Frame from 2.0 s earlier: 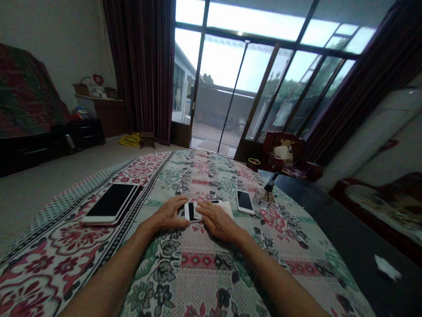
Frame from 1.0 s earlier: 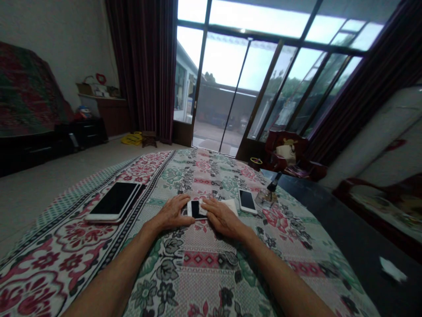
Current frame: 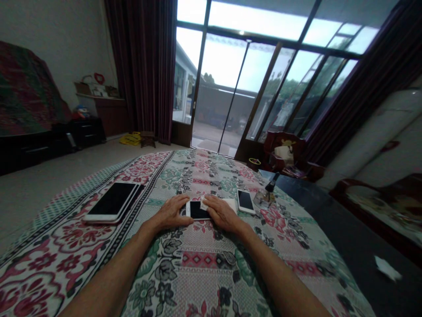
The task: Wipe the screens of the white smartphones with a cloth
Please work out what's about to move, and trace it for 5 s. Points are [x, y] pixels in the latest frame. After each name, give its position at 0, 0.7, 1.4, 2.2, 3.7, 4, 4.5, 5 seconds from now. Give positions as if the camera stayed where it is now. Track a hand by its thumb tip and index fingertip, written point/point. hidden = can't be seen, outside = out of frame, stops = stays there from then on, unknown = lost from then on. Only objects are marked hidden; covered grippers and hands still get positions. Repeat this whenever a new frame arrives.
white wiping cloth: [224, 203] [225, 207] [227, 216] [226, 216] [226, 214] [226, 210] [226, 209] [227, 206]
right hand: [209, 208]/[201, 202] [210, 215]/[202, 207] [213, 230]/[204, 217] [212, 230]/[204, 217] [210, 228]/[203, 213] [210, 222]/[203, 210] [209, 222]/[203, 209] [211, 213]/[204, 204]

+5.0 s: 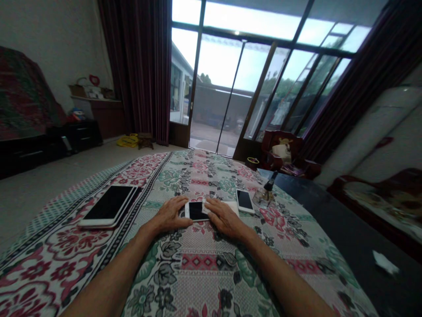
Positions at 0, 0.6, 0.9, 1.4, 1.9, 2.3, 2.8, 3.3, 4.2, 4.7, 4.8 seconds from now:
white wiping cloth: [226, 206] [229, 216] [229, 207] [231, 211] [232, 207] [234, 212] [235, 216] [236, 216] [237, 217] [233, 217] [233, 214]
right hand: [210, 214]/[203, 205] [215, 229]/[206, 217] [213, 213]/[207, 204] [215, 223]/[207, 211] [216, 215]/[208, 206] [214, 228]/[212, 207] [215, 236]/[211, 212] [213, 242]/[214, 209] [212, 243]/[216, 209] [211, 240]/[214, 210] [210, 231]/[214, 205]

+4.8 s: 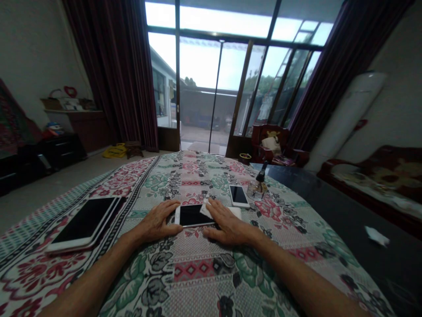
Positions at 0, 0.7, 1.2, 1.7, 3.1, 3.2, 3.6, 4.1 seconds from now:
white wiping cloth: [228, 211] [220, 212] [224, 210] [213, 207] [205, 217] [204, 215] [206, 209] [207, 211]
right hand: [205, 233]/[207, 205] [196, 241]/[195, 212] [198, 231]/[198, 207] [191, 223]/[186, 214] [182, 234]/[176, 225] [180, 231]/[174, 228] [183, 219]/[179, 212] [196, 228]/[184, 231]

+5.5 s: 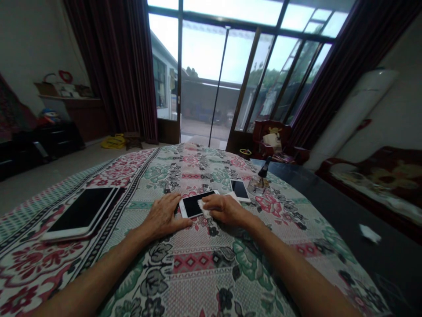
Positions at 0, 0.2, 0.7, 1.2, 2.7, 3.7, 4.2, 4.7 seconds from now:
white wiping cloth: [223, 200] [216, 203] [216, 203] [210, 204] [214, 205] [209, 202] [213, 201] [217, 199]
left hand: [189, 220]/[184, 198] [187, 218]/[185, 199] [182, 219]/[180, 200] stops
right hand: [213, 213]/[202, 213] [196, 218]/[190, 219] [220, 210]/[212, 207] [186, 219]/[178, 217] [194, 220]/[186, 218] [187, 219]/[182, 220] [192, 217]/[184, 211] [200, 208]/[190, 206]

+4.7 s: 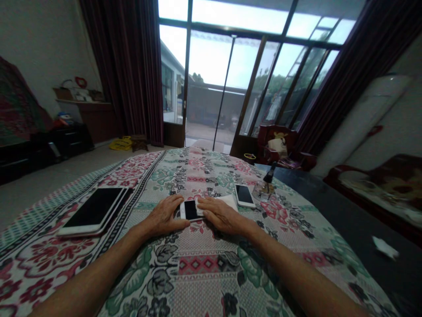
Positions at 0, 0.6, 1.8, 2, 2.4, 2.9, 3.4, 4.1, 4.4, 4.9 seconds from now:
white wiping cloth: [222, 203] [227, 212] [229, 205] [228, 203] [235, 214] [229, 204] [237, 218] [231, 206] [236, 219] [229, 206]
right hand: [205, 211]/[195, 208] [212, 229]/[201, 217] [209, 210]/[204, 205] [207, 206]/[203, 202] [212, 227]/[207, 211] [208, 207]/[205, 204] [214, 233]/[210, 213] [208, 214]/[207, 201] [212, 236]/[207, 216] [204, 216]/[203, 202]

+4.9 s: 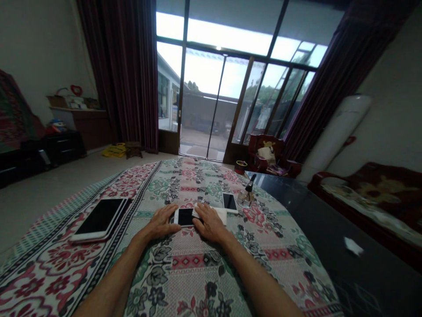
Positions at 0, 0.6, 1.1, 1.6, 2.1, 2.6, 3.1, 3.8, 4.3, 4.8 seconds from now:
white wiping cloth: [215, 213] [208, 212] [206, 220] [201, 211] [202, 219] [198, 213] [198, 218] [202, 224] [207, 216] [204, 222]
right hand: [194, 222]/[193, 209] [185, 222]/[183, 212] [184, 238]/[182, 221] [179, 219]/[178, 210] [179, 236]/[177, 222] [174, 224]/[174, 211] [174, 232]/[172, 222] [178, 243]/[177, 224] [186, 227]/[185, 214] [183, 238]/[178, 225]

